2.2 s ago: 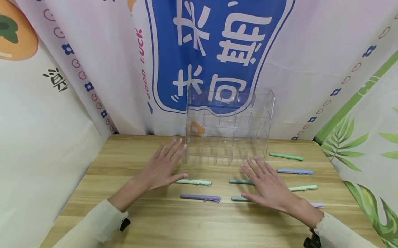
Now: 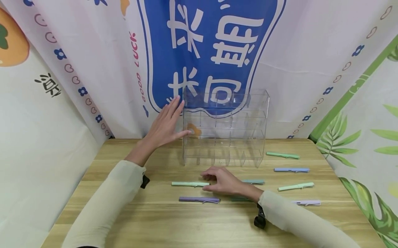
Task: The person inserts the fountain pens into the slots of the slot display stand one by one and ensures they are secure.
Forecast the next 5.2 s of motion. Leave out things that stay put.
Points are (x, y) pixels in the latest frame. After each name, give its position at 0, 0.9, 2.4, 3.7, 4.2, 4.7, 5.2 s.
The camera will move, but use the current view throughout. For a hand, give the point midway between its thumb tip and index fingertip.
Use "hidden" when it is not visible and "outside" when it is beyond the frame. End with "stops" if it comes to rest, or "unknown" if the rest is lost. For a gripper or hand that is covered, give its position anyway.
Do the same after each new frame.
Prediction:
pale mint green fountain pen: (190, 184) (191, 184) (194, 185) (206, 175) (213, 164) (221, 148) (226, 134)
right hand: (196, 182) (193, 184) (197, 185) (209, 172) (216, 162) (225, 147) (230, 133)

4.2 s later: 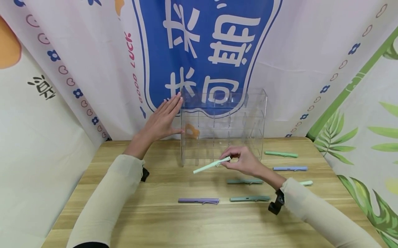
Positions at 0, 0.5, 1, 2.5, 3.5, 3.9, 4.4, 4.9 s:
pale mint green fountain pen: (212, 165) (220, 149) (224, 135) (221, 109) (216, 111) (215, 114) stops
right hand: (215, 162) (224, 147) (228, 133) (226, 108) (219, 111) (217, 112) stops

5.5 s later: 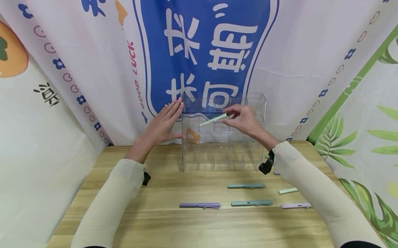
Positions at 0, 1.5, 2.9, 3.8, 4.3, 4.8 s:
right hand: (217, 117) (242, 145) (247, 181) (246, 187) stops

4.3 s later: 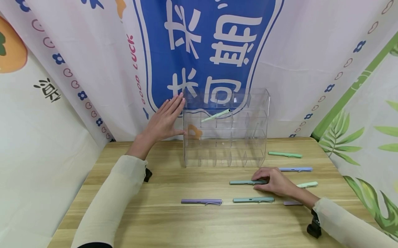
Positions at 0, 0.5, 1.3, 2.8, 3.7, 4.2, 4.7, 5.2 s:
dark teal fountain pen: (248, 183) (248, 183) (249, 182) (255, 159) (259, 136) (260, 125) (259, 117) (258, 112)
right hand: (247, 184) (247, 184) (248, 183) (256, 160) (261, 139) (261, 128) (261, 120) (259, 114)

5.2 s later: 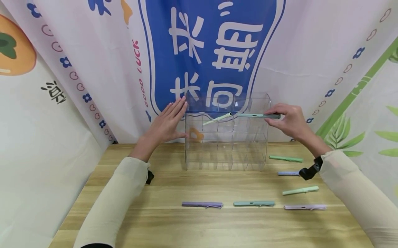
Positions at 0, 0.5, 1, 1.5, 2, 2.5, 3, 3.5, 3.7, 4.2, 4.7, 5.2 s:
dark teal fountain pen: (259, 116) (257, 114) (254, 117) (251, 118) stops
right hand: (259, 117) (258, 115) (253, 117) (249, 117) (248, 119) (248, 119) (249, 119) (252, 118) (253, 119) (251, 131) (243, 145) (233, 162)

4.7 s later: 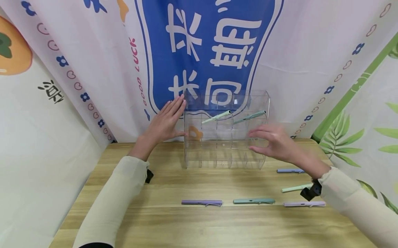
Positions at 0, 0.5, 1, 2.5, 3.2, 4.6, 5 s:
dark purple fountain pen: (202, 203) (202, 203) (202, 203) (201, 201) (202, 202) (203, 200) (206, 195)
right hand: (242, 143) (232, 160) (222, 176) (201, 203) (201, 205) (203, 201) (207, 195)

